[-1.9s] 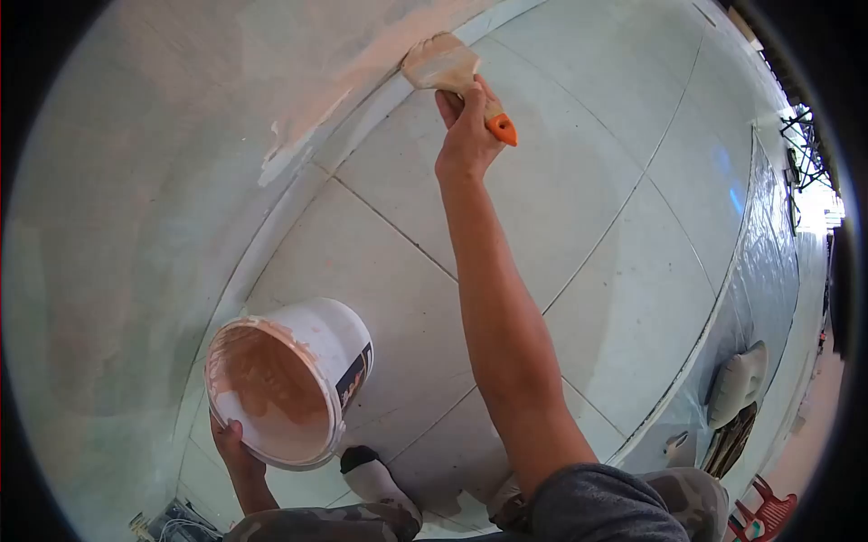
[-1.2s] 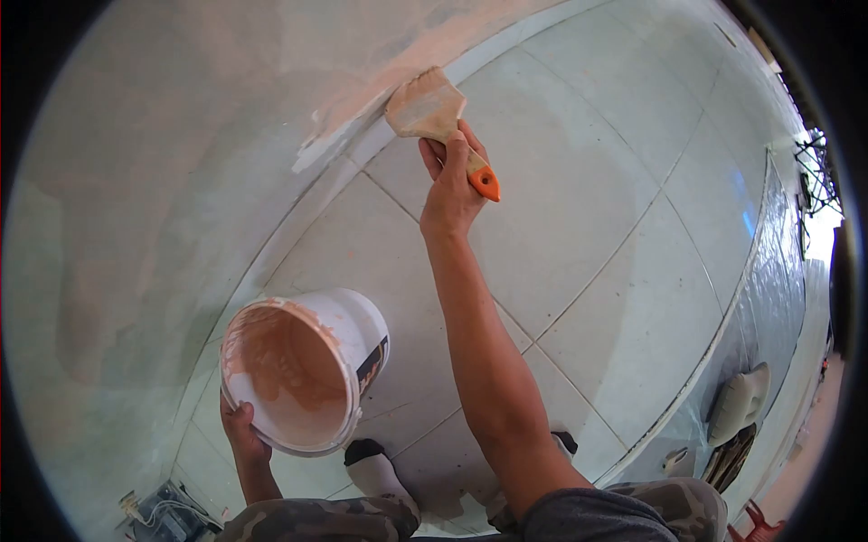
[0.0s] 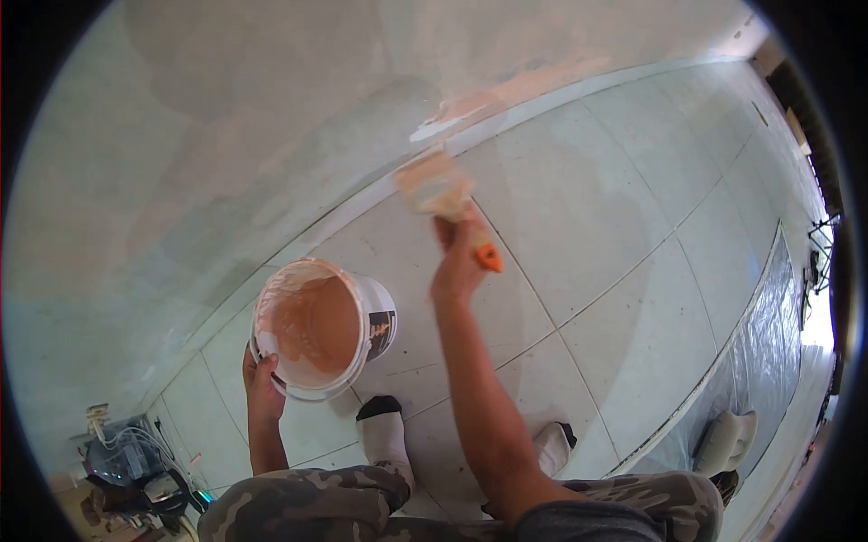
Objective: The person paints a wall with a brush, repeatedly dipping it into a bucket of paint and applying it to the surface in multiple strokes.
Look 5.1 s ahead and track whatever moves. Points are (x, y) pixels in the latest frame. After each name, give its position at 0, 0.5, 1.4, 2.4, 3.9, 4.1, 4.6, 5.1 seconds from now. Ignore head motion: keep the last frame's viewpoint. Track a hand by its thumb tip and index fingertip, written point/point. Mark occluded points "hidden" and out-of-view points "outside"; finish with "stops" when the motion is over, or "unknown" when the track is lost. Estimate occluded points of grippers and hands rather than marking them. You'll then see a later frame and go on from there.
wide paintbrush with orange-tipped handle: (446, 203) (472, 149) (491, 130) (540, 42) (461, 134) (401, 188) (519, 61) (593, 99)
right hand: (469, 217)/(465, 204) (488, 160)/(488, 152) (507, 134)/(506, 129) (578, 54)/(566, 43) (460, 152)/(466, 140) (412, 213)/(417, 200) (547, 55)/(537, 54) (604, 103)/(603, 96)

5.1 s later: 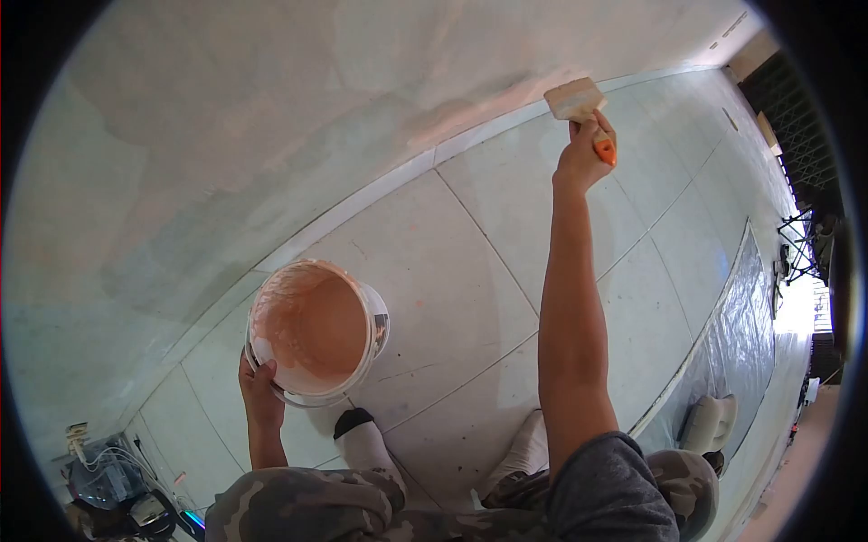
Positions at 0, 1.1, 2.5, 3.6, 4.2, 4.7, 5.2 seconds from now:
wide paintbrush with orange-tipped handle: (583, 114) (492, 157) (567, 118) (449, 178) (461, 160) (507, 144) (546, 137)
right hand: (594, 118)/(593, 111) (504, 160)/(500, 155) (581, 120)/(577, 115) (475, 182)/(467, 176) (474, 169)/(469, 163) (525, 154)/(522, 148) (562, 142)/(557, 137)

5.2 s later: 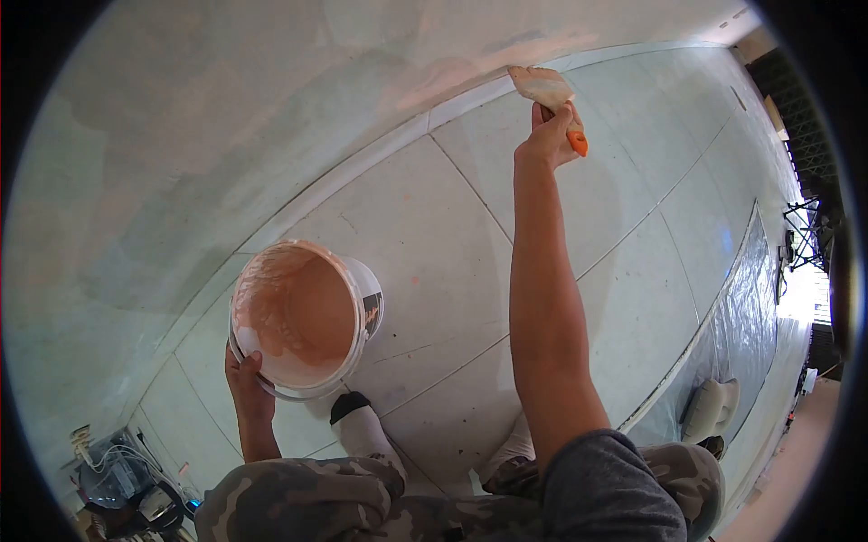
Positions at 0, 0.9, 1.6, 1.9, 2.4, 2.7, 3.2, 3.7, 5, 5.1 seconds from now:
white paint bucket: (302, 318) (303, 317) (290, 327) (275, 336) (276, 333) stops
wide paintbrush with orange-tipped handle: (552, 100) (413, 177) (371, 203) (404, 160) (481, 97) (422, 102) (453, 82) outside (447, 140) (449, 81)
left hand: (254, 355)/(247, 321) (254, 356)/(247, 318) (245, 363)/(237, 333) (232, 371)/(225, 340) (233, 368)/(228, 337) (232, 369)/(226, 337) (234, 369)/(227, 337) (233, 370)/(228, 337) (235, 360)/(232, 330) (236, 358)/(233, 328)
right hand: (570, 106)/(564, 101) (437, 187)/(430, 180) (396, 206)/(390, 199) (429, 157)/(421, 152) (529, 106)/(516, 99) (450, 93)/(441, 93) (496, 101)/(487, 93) outside (476, 146)/(471, 143) (486, 79)/(478, 79)

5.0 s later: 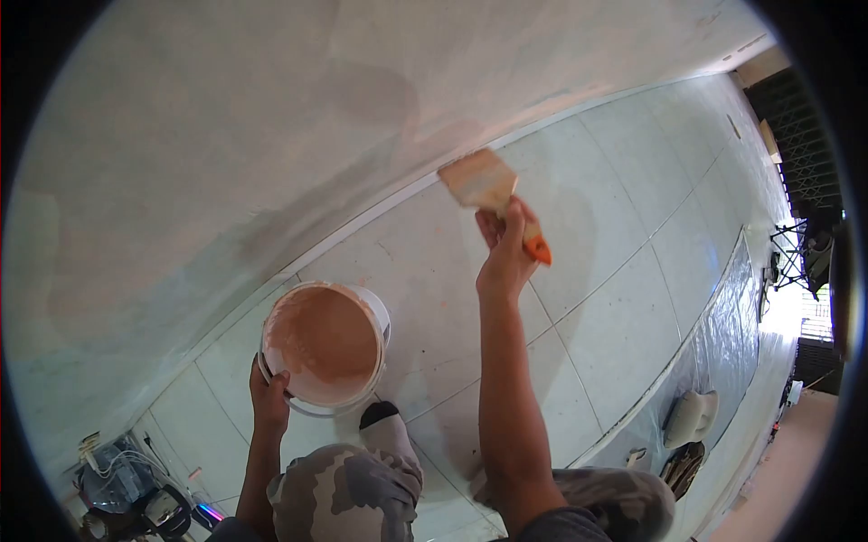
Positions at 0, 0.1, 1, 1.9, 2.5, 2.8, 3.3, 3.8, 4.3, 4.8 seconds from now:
wide paintbrush with orange-tipped handle: (492, 196) (505, 152) (642, 77) (599, 30) (476, 124) (475, 117) (437, 174) (427, 226) (522, 94) (446, 209)
right hand: (518, 206)/(510, 199) (538, 158)/(527, 152) (683, 139)/(657, 113) (692, 124)/(652, 69) (539, 160)/(516, 130) (538, 164)/(518, 130) (475, 184)/(462, 165) (456, 244)/(452, 226) (594, 176)/(572, 115) (470, 217)/(466, 205)

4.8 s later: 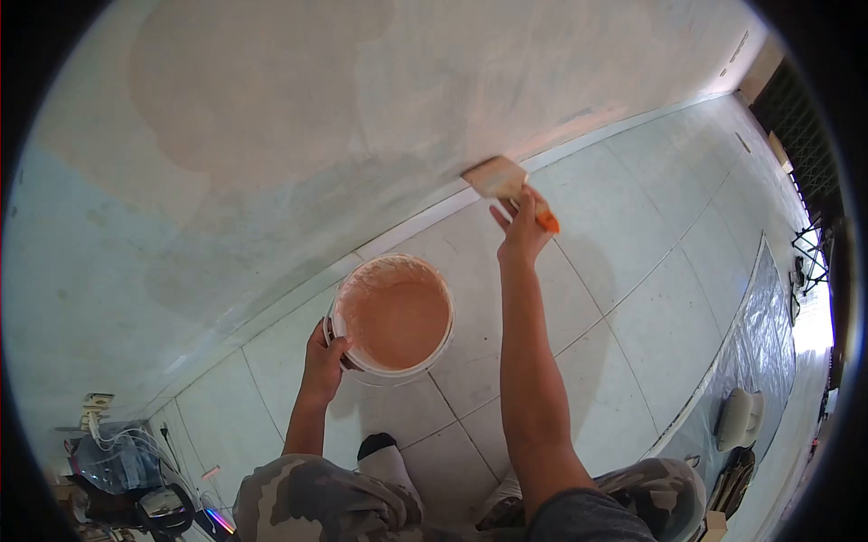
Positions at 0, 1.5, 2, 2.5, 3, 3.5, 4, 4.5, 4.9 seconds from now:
white paint bucket: (392, 316) (392, 316) (391, 319) (393, 315) (404, 323) (416, 319) (419, 309) (418, 332) (387, 353)
wide paintbrush with orange-tipped handle: (509, 188) (560, 175) (628, 63) (455, 237) (420, 308) (414, 309) (430, 307) (431, 338) (425, 356)
left hand: (345, 335)/(347, 320) (345, 336)/(346, 318) (344, 335)/(344, 316) (353, 337)/(351, 324) (374, 341)/(367, 333) (380, 337)/(374, 328) (377, 319)/(373, 308) (367, 345)/(360, 336) (335, 358)/(332, 348)
right hand: (528, 190)/(523, 187) (580, 182)/(575, 175) (657, 77)/(644, 65) (499, 220)/(486, 211) (418, 309)/(422, 303) (418, 317)/(420, 315) (445, 324)/(436, 307) (442, 352)/(431, 342) (432, 372)/(429, 367)

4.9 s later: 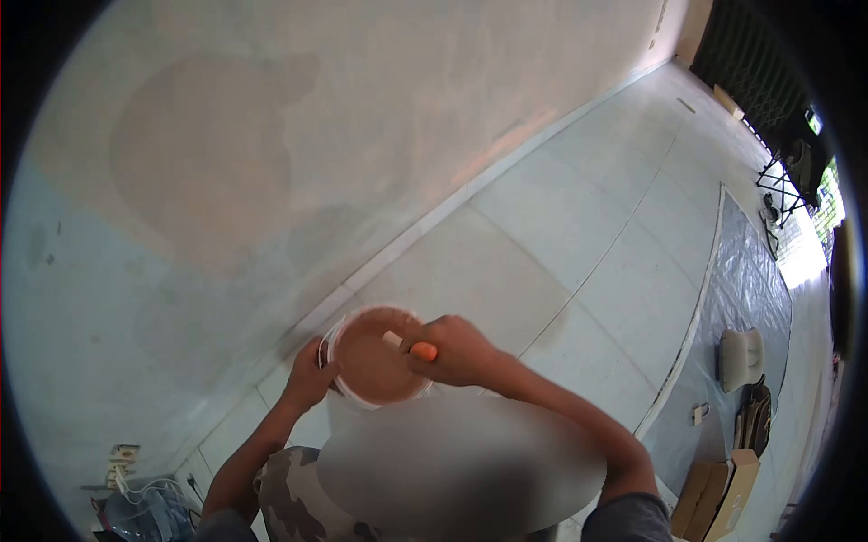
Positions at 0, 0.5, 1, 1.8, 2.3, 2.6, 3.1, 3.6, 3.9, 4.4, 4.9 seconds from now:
white paint bucket: (381, 358) (368, 374) (336, 381) (320, 393) stops
wide paintbrush with orange-tipped handle: (408, 346) (384, 376) (386, 363) (393, 279) (363, 185) (411, 237) (385, 142) (440, 227) (418, 195) (462, 204) (395, 246)
left hand: (339, 369)/(336, 361) (330, 375)/(326, 371) (303, 389)/(301, 385) (286, 408)/(288, 394) stops
right hand: (416, 357)/(414, 355) (398, 389)/(393, 382) (418, 362)/(410, 351) (417, 287)/(416, 272) (381, 185)/(380, 177) (431, 238)/(429, 232) (404, 142)/(406, 137) (456, 229)/(456, 223) (428, 187)/(428, 187) (476, 206)/(477, 200) (400, 254)/(402, 246)

